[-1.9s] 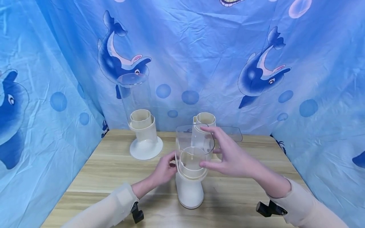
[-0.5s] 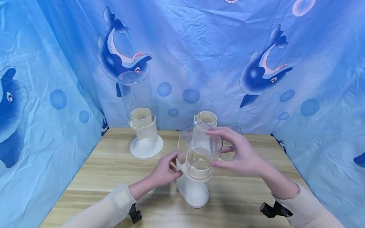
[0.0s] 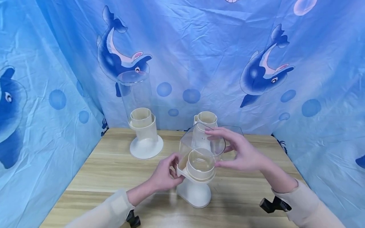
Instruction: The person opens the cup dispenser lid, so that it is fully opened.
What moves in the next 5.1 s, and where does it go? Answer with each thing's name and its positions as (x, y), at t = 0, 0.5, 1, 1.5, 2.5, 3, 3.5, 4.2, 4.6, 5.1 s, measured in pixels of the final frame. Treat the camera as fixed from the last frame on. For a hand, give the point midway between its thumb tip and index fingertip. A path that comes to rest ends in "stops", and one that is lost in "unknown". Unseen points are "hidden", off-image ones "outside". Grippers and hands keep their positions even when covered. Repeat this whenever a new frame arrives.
left hand: (181, 172) (183, 173) (186, 173) (191, 168) stops
right hand: (208, 150) (210, 149) (209, 150) (196, 145) (187, 144) (192, 140) (201, 145) (204, 141) (204, 140) (206, 143)

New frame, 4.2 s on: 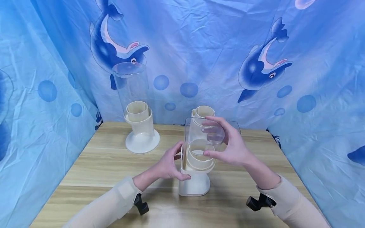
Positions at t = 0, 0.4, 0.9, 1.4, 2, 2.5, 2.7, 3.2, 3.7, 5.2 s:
clear D-shaped dispenser lid: (203, 140) (203, 139) (205, 139) (204, 138) (206, 141) (205, 140) (206, 140) (207, 142) (208, 141) (212, 140)
right hand: (202, 136) (202, 135) (204, 138) (204, 135) (202, 147) (202, 147) (202, 147) (204, 150) (206, 145) (211, 138)

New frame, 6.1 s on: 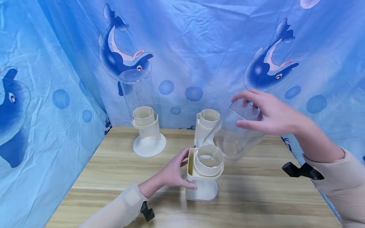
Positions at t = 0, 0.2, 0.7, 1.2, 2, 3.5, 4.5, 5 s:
cream D-shaped cup dispenser base: (204, 174) (204, 174) (200, 176) (193, 176) (182, 165) (178, 139) (179, 134) (179, 133)
clear D-shaped dispenser lid: (240, 131) (244, 130) (241, 128) (243, 124) (257, 128) (258, 141) (254, 142) (255, 142)
left hand: (194, 168) (192, 170) (188, 174) (183, 165) (174, 157) (170, 133) (171, 129) (172, 128)
right hand: (231, 113) (238, 108) (247, 108) (249, 108) (269, 108) (261, 127) (258, 126) unknown

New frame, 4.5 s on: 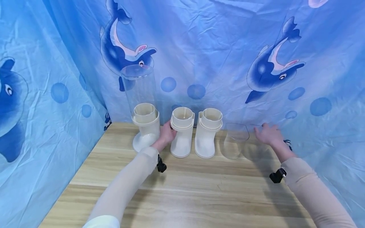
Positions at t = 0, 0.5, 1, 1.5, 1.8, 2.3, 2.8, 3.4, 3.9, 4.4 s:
left hand: (173, 126) (174, 125) (174, 125) (173, 125) (168, 133) (139, 139) (130, 133) (137, 128) (141, 126) (137, 124)

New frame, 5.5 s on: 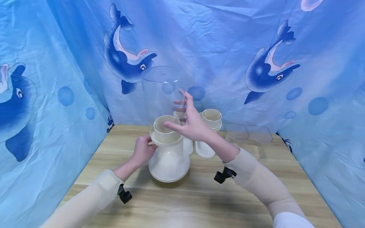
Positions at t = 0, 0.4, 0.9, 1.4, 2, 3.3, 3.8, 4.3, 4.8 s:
cream round-footed cup dispenser base: (168, 149) (185, 153) (202, 163) (203, 168) (203, 170) stops
tall clear cylindrical dispenser lid: (163, 101) (187, 107) (213, 118) (217, 126) (214, 128) stops
left hand: (155, 141) (173, 144) (191, 151) (194, 156) (192, 160) (190, 160) (189, 163) (194, 163) (197, 160)
right hand: (169, 105) (190, 112) (214, 123) (217, 131) (214, 136) (216, 149) (219, 152) (214, 147) (221, 119)

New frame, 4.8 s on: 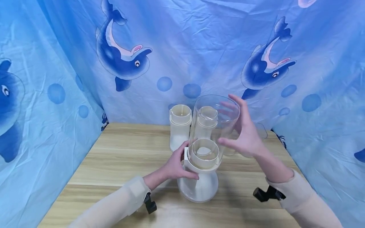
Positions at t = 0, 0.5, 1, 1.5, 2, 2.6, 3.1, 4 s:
cream round-footed cup dispenser base: (201, 170) (199, 171) (201, 174) (200, 174) (201, 175) (201, 174) (200, 173) (185, 171)
tall clear cylindrical dispenser lid: (213, 128) (212, 128) (215, 133) (216, 130) (218, 129) (253, 115) (256, 115) (257, 118)
left hand: (194, 159) (195, 160) (197, 164) (196, 165) (197, 165) (193, 167) (190, 167) (176, 158)
right hand: (219, 119) (213, 122) (216, 123) (218, 116) (222, 116) (262, 94) (266, 95) (271, 96)

